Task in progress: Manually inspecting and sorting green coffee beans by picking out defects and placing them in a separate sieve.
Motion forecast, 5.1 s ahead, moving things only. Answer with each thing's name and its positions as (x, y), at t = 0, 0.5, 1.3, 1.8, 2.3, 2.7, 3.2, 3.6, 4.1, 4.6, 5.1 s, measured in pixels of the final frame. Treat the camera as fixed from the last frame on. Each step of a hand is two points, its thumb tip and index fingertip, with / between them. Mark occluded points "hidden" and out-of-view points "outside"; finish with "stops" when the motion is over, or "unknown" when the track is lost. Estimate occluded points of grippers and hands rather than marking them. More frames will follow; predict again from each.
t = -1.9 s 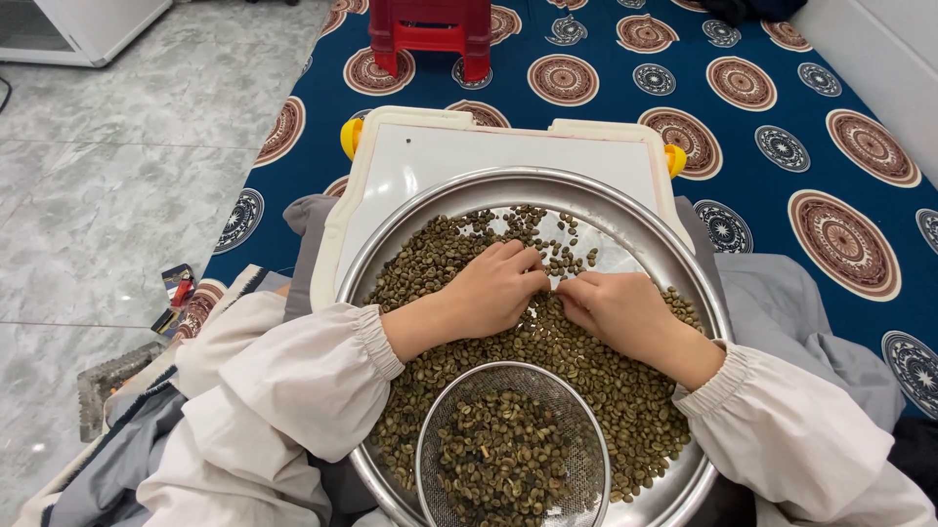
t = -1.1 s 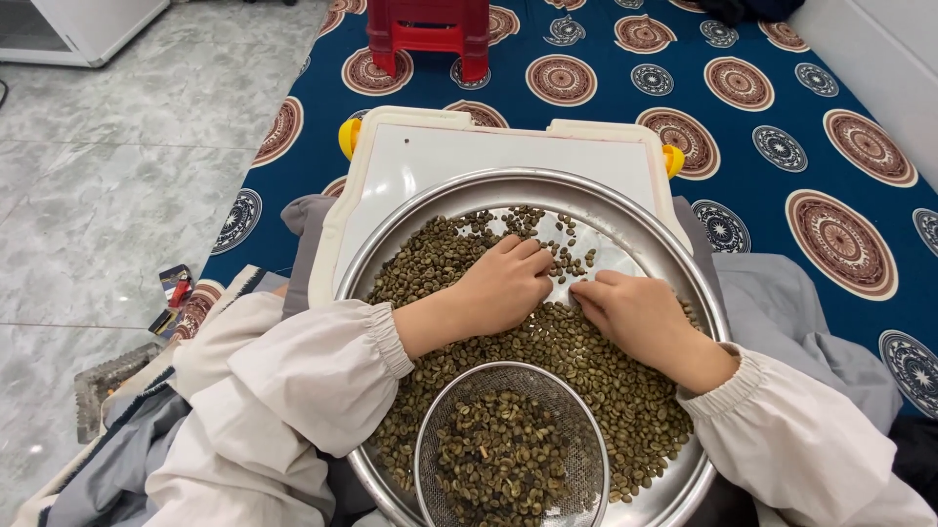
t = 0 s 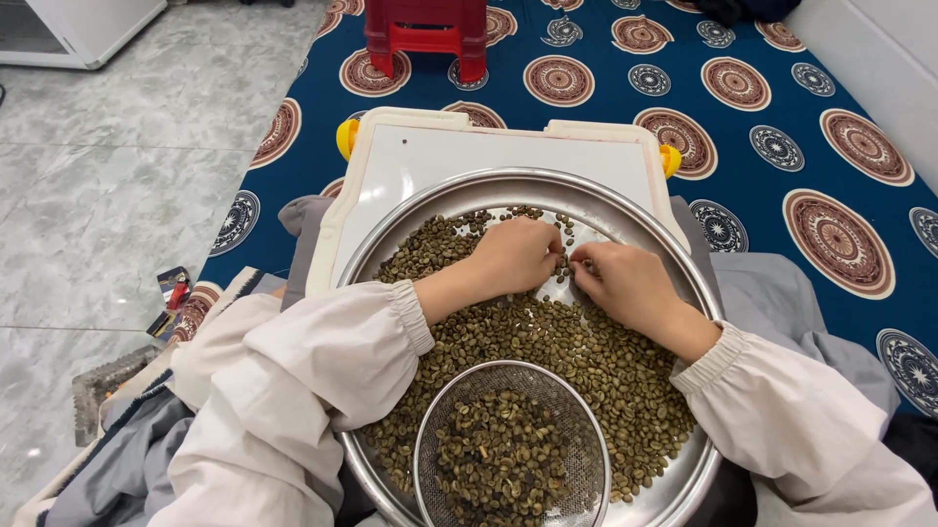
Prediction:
left hand: (550, 258)/(549, 258) (559, 265)/(553, 267) (506, 241)/(499, 262) (517, 269)/(520, 273) (519, 274)/(519, 277) (516, 258)/(514, 257) (512, 256)/(507, 268) (511, 278)/(513, 276) (511, 268)/(510, 269) (506, 283)/(508, 284) (509, 277)/(509, 277)
right hand: (575, 267)/(576, 260) (635, 205)/(619, 201) (577, 262)/(574, 258) (556, 274)/(544, 266) (547, 273)/(544, 272) (547, 278)/(541, 273) (562, 247)/(551, 254) (547, 276)/(535, 270) (543, 270)/(530, 265) (547, 285)/(532, 277) (542, 279)/(532, 274)

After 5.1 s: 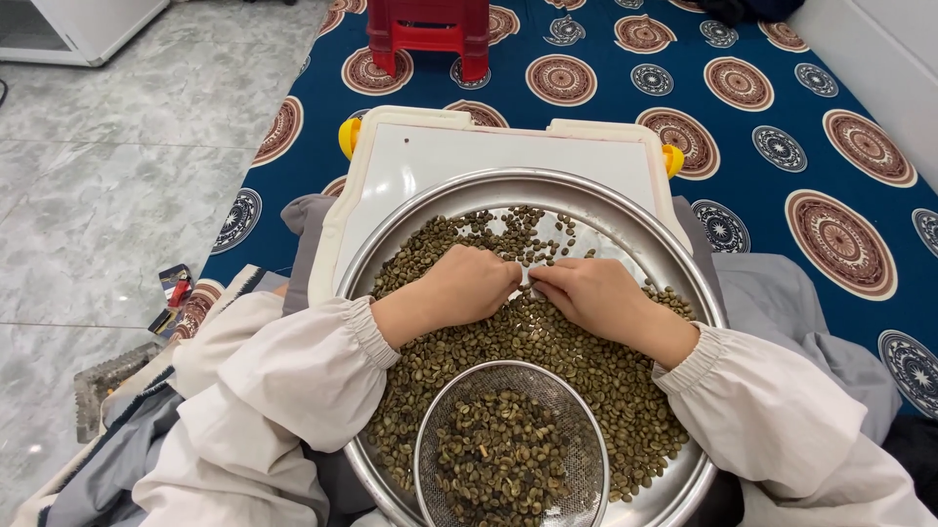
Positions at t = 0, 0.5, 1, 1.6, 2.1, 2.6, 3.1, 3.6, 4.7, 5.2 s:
left hand: (509, 278)/(508, 278) (505, 277)/(507, 273) (500, 273)/(502, 291) (508, 280)/(506, 301) (510, 294)/(503, 300) (501, 277)/(498, 294) (513, 294)/(509, 287) (497, 284)/(499, 290) (490, 266)/(491, 272) (478, 297)/(483, 305)
right hand: (542, 280)/(532, 275) (539, 283)/(533, 279) (562, 268)/(542, 272) (548, 286)/(545, 277) (565, 282)/(544, 281) (551, 300)/(546, 294) (571, 259)/(561, 262) (554, 276)/(546, 275) (515, 310)/(516, 307) (562, 264)/(558, 266)

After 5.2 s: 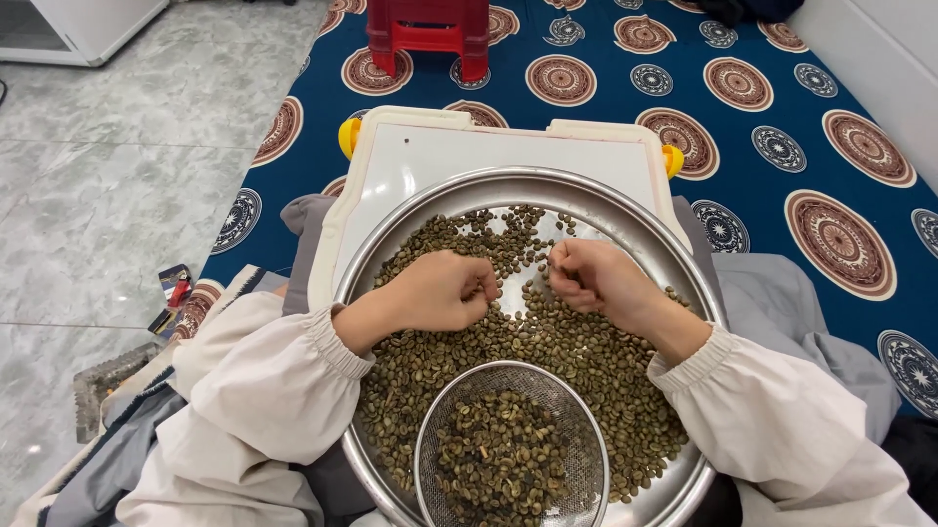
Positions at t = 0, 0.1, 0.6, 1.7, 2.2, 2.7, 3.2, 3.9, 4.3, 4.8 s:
left hand: (478, 295)/(482, 304) (477, 300)/(484, 306) (491, 297)/(492, 300) (486, 238)/(492, 238) (480, 220)/(483, 226) (476, 224)/(479, 229) (451, 225)/(450, 228) (479, 277)/(488, 280) stops
right hand: (561, 263)/(557, 265) (564, 268)/(558, 268) (524, 314)/(520, 308) (538, 254)/(527, 258) (497, 312)/(488, 305) (497, 310)/(494, 304) (507, 289)/(496, 288) (509, 307)/(504, 301) (498, 308)/(505, 309) (519, 297)/(514, 294)

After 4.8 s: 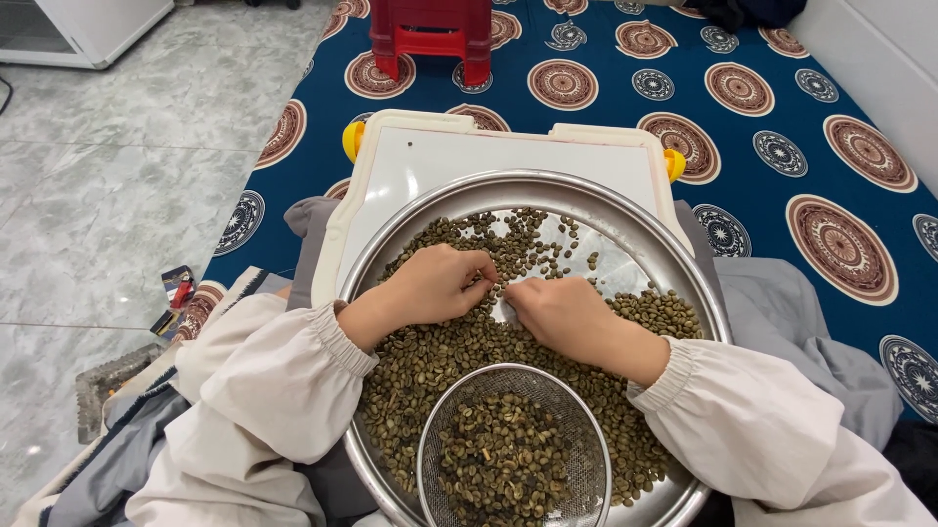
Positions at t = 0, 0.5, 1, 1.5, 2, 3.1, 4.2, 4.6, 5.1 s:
left hand: (482, 281)/(486, 281) (492, 290)/(495, 291) (497, 291)/(498, 290) (499, 296)/(504, 293) (481, 262)/(485, 268) (503, 258)/(513, 264) (480, 279)/(487, 273) (492, 285)/(491, 280) (498, 282)/(494, 279)
right hand: (519, 299)/(514, 296) (535, 297)/(527, 303) (527, 304)/(530, 300) (558, 274)/(547, 277) (532, 291)/(526, 284) (533, 290)/(518, 284) (515, 291)/(501, 284) (512, 290)/(510, 286) (521, 286)/(523, 288)

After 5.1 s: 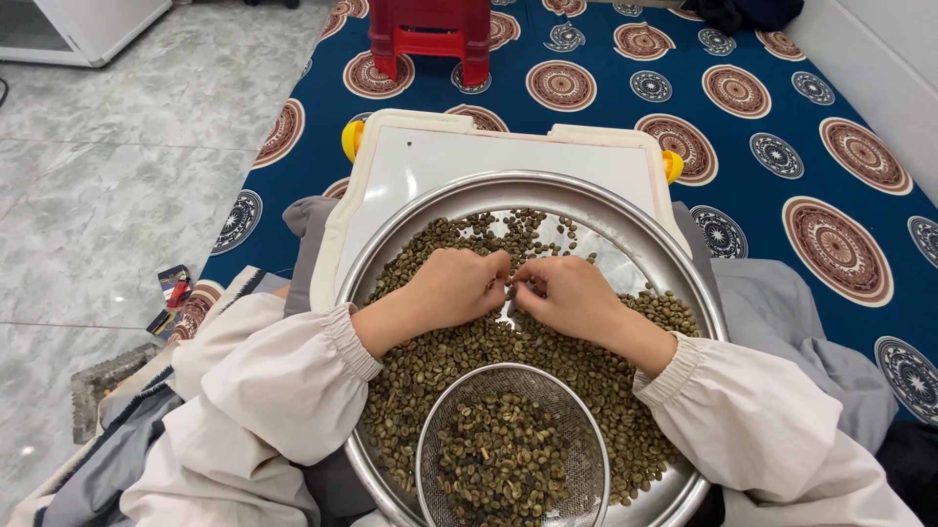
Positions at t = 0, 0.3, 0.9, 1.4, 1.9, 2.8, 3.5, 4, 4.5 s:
left hand: (497, 281)/(493, 279) (474, 235)/(474, 244) (463, 248)/(467, 264) (472, 259)/(474, 279) (475, 285)/(475, 291) (486, 286)/(479, 285) (475, 245)/(472, 258) (473, 256)/(478, 271) (474, 282)/(481, 286)
right hand: (520, 285)/(522, 287) (518, 279)/(505, 274) (495, 288)/(487, 279) (507, 281)/(496, 274) (538, 255)/(522, 258) (509, 290)/(509, 288) (504, 303)/(497, 299) (508, 300)/(503, 301) (542, 263)/(530, 271)

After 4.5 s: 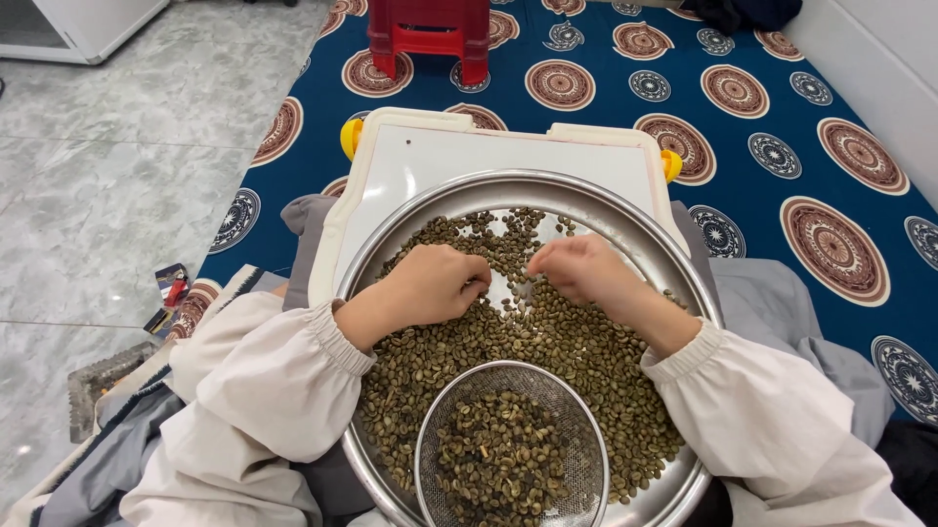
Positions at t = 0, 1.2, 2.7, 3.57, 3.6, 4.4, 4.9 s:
left hand: (476, 280)/(482, 284) (486, 263)/(492, 266) (473, 286)/(483, 287) (474, 243)/(479, 245) (468, 243)/(470, 243) (470, 258)/(483, 273) (477, 277)/(485, 284)
right hand: (544, 262)/(531, 270) (540, 253)/(526, 255) (508, 280)/(500, 276) (522, 291)/(513, 290) (522, 294)/(511, 292) (500, 288)/(495, 281) (532, 242)/(525, 251)

